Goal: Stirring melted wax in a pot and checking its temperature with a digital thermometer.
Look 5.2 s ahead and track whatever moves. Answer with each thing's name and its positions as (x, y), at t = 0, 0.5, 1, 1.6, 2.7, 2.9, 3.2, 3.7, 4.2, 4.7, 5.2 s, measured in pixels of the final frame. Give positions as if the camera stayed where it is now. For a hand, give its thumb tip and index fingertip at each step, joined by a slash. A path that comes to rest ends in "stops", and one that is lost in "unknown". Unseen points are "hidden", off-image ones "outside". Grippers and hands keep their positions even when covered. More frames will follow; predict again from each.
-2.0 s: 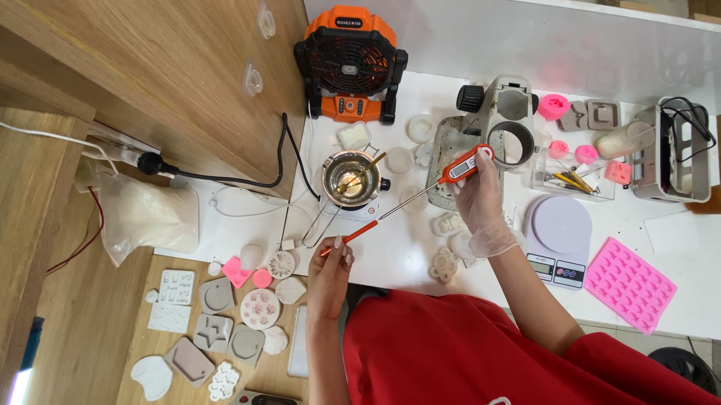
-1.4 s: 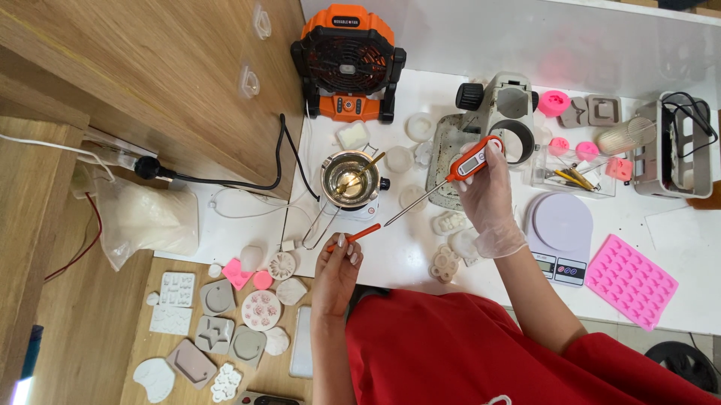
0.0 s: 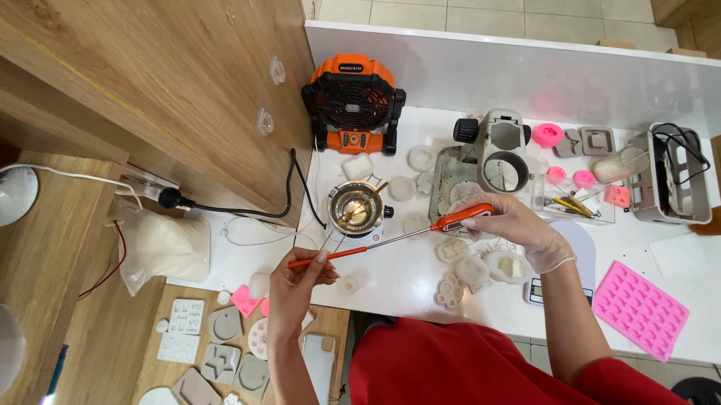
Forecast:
orange digital probe thermometer: (457, 217) (465, 217) (468, 213) (473, 210) (467, 182) (427, 199) (419, 212) (470, 266) (690, 287) (658, 263) (650, 248)
orange thermometer probe cover: (329, 256) (330, 256) (333, 251) (358, 236) (383, 247) (389, 242) (386, 248) (423, 272) (658, 241) (619, 232) (618, 220)
left hand: (321, 256)/(323, 259) (321, 257)/(324, 259) (329, 252)/(332, 254) (351, 237)/(359, 216) (392, 250)/(394, 245) (395, 246)/(398, 241) (392, 249)/(395, 244) (426, 228)/(418, 211) (498, 242)/(494, 231) (521, 249)/(513, 243) (512, 256)/(504, 252)
right hand: (467, 226)/(456, 214) (475, 226)/(462, 211) (477, 225)/(464, 209) (486, 220)/(477, 205) (493, 144)/(468, 162) (449, 160)/(437, 179) (432, 180)/(421, 200) (485, 256)/(475, 269) (708, 286)/(691, 284) (673, 259)/(661, 266) (661, 249)/(680, 267)

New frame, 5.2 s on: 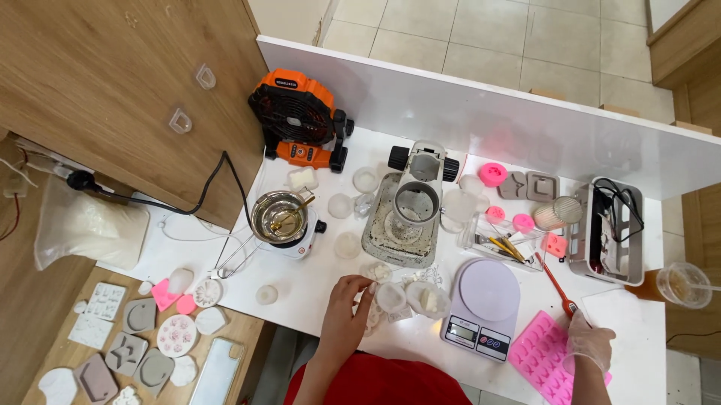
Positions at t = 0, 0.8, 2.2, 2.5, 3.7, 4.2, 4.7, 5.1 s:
orange digital probe thermometer: (571, 309) (556, 319) stops
steel melting pot with gold spoon: (279, 217) (279, 217) (276, 221) (278, 221) (297, 219) (399, 195) (416, 195) (416, 197)
left hand: (372, 291)/(373, 286) (242, 269)/(246, 273) (242, 263)/(248, 265) (245, 263)/(250, 265) (267, 261)/(263, 279) (355, 247)/(354, 264) (384, 252)/(382, 269) (379, 259)/(384, 270)
right hand: (578, 311)/(596, 334) (496, 303)/(499, 300) (322, 252)/(322, 225) (308, 240)/(320, 231) (314, 277)/(316, 263) (331, 302)/(332, 298) (357, 305)/(356, 296) (414, 253)/(386, 256)

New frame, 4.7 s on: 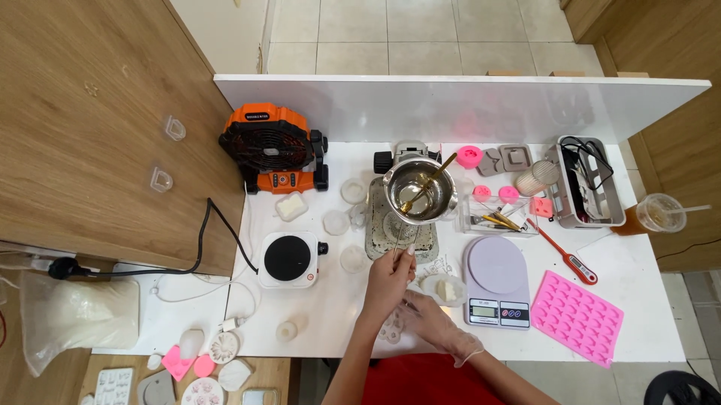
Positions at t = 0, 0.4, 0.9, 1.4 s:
left hand: (411, 253)/(413, 271) (410, 261)/(417, 271) (366, 294)/(382, 301) (266, 369)/(272, 368)
right hand: (396, 313)/(391, 304) (443, 247)/(413, 257) (435, 249)/(412, 258) (377, 303)/(363, 309)

